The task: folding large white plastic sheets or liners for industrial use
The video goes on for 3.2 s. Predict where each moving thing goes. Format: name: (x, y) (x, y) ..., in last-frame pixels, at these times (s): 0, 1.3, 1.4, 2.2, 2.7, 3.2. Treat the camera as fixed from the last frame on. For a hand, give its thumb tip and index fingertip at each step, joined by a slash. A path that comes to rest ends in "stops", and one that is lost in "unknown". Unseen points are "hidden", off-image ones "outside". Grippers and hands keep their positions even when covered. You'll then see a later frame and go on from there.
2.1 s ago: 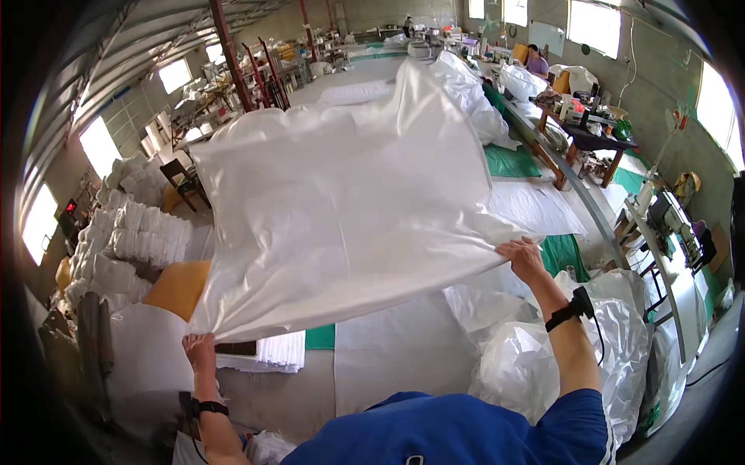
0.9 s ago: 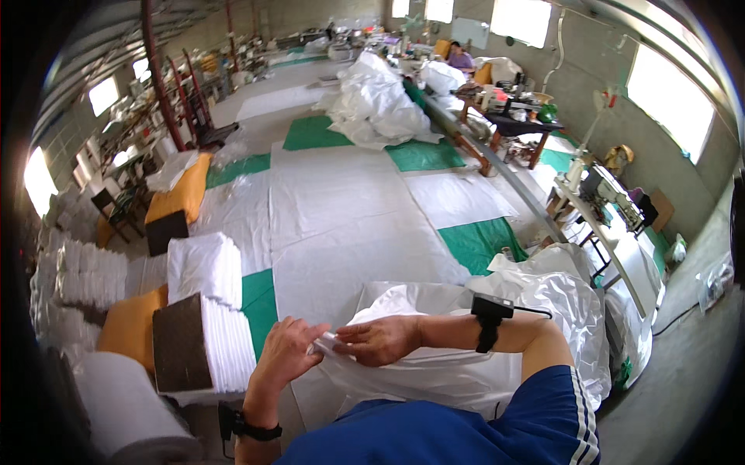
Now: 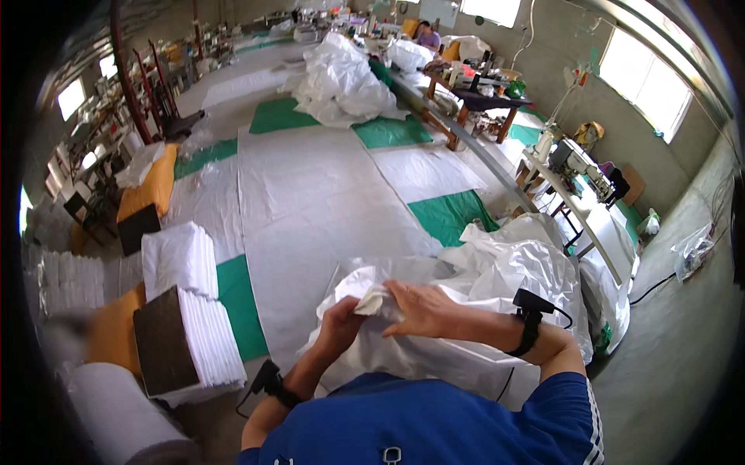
large white plastic liner: (402, 343) (422, 318) (440, 325) (498, 390) (484, 442) outside
left hand: (367, 313)/(368, 309) (299, 367)/(296, 359) (318, 362)/(325, 354) (387, 292)/(386, 280) (320, 359)/(331, 355) (354, 387)/(367, 370)
right hand: (386, 331)/(391, 288) (650, 286)/(653, 275) (648, 272)/(648, 259) unknown

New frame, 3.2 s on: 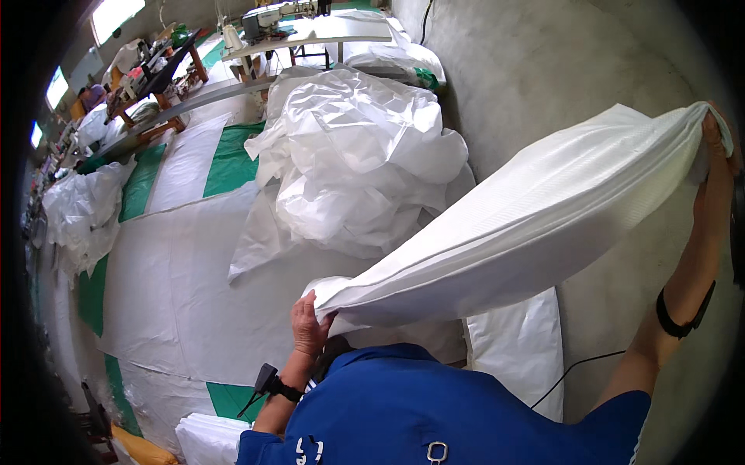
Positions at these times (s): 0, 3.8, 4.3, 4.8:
large white plastic liner: (518, 227) (378, 242) (498, 303) (605, 407)
left hand: (333, 315)/(317, 296) (253, 315)/(256, 307) (316, 184)/(310, 179) (472, 183)/(473, 177)
right hand: (703, 112)/(701, 117) (553, 264)/(555, 261) (658, 291)/(660, 293) unknown

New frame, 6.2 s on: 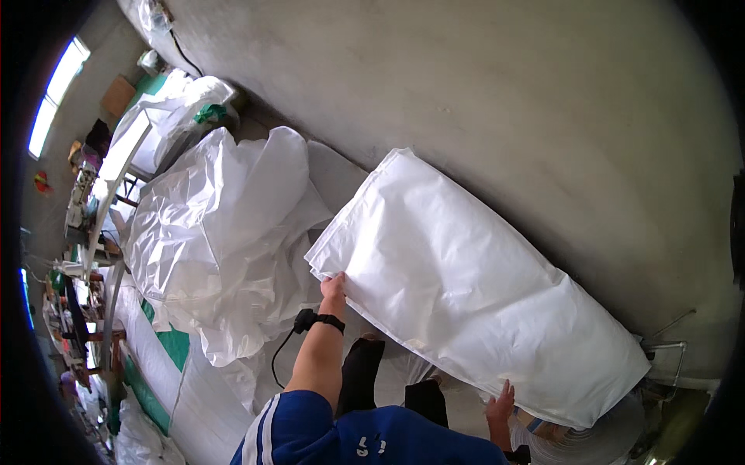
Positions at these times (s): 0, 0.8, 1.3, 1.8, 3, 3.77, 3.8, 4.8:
large white plastic liner: (466, 291) (438, 255) (438, 255) (438, 255) (438, 255) hidden hidden hidden
large white plastic liner: (221, 232) (221, 232) (196, 230) (178, 257) hidden outside outside hidden
left hand: (343, 270)/(340, 273) (284, 272)/(273, 280) (194, 284)/(198, 292) (212, 306)/(215, 318) unknown
right hand: (493, 398)/(512, 381) (479, 350)/(484, 339) (411, 332)/(417, 319) (338, 281)/(341, 270) outside/(155, 462) unknown

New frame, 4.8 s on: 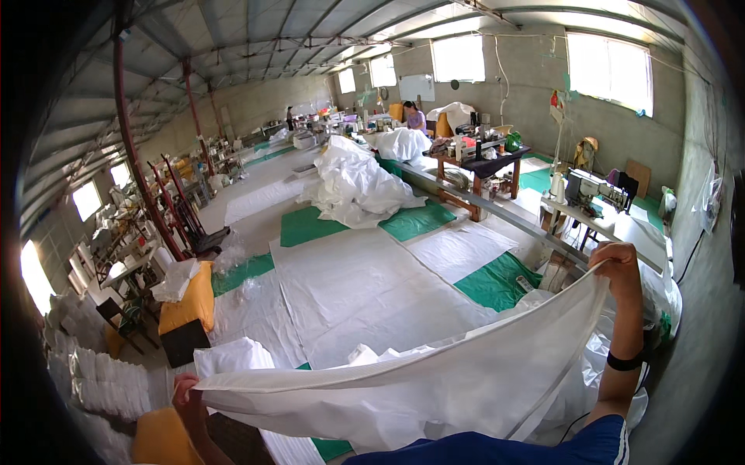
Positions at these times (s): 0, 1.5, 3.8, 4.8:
large white plastic liner: (431, 389) (396, 383) (336, 351) (369, 408)
left hand: (199, 384)/(196, 388) (402, 424)/(402, 409) unknown
right hand: (591, 270)/(592, 264) (412, 396)/(409, 406) (498, 296)/(493, 297) (429, 403)/(419, 397)

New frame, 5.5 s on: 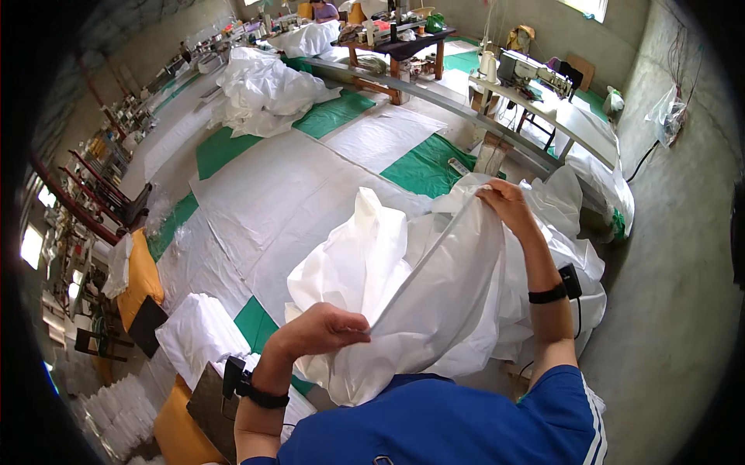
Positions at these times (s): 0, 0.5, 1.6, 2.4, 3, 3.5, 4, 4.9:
large white plastic liner: (407, 296) (340, 300) (271, 307) (319, 356) (300, 354) (296, 351) (338, 342) (394, 301)
left hand: (363, 340)/(362, 334) (301, 365)/(284, 356) (106, 418)/(104, 413) (100, 405)/(105, 404) (181, 422)/(196, 426) (196, 420)/(208, 420) (321, 414)/(318, 406) (303, 360)/(299, 354)
right hand: (474, 192)/(471, 193) (322, 181)/(322, 185) (434, 150)/(432, 148) (490, 275)/(468, 239) (461, 209)/(443, 206) (466, 167)/(452, 164) (483, 200)/(467, 197) (516, 191)/(490, 193)

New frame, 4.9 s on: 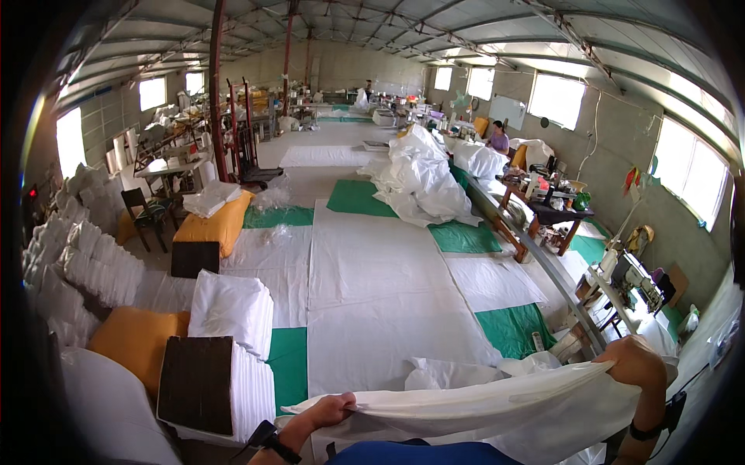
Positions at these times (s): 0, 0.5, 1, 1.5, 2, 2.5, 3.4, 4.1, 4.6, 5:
large white plastic liner: (489, 409) (441, 406) (513, 219) (351, 340) (387, 425) (392, 339) (449, 424) (455, 444) (468, 453) (425, 462)
left hand: (355, 411)/(355, 405) (316, 378)/(316, 374) (89, 165)/(77, 145) (212, 401)/(216, 397) (218, 448)/(223, 448) (175, 227)/(176, 217) (379, 381)/(384, 371) (456, 413)/(455, 400) (472, 434)/(482, 423) outside
right hand: (608, 368)/(594, 364) (544, 379)/(547, 377) (692, 192)/(693, 177) (485, 387)/(473, 384) (524, 422)/(517, 424) (573, 270)/(570, 266) (422, 382)/(419, 383) (483, 414)/(487, 398) (501, 436)/(512, 427) outside

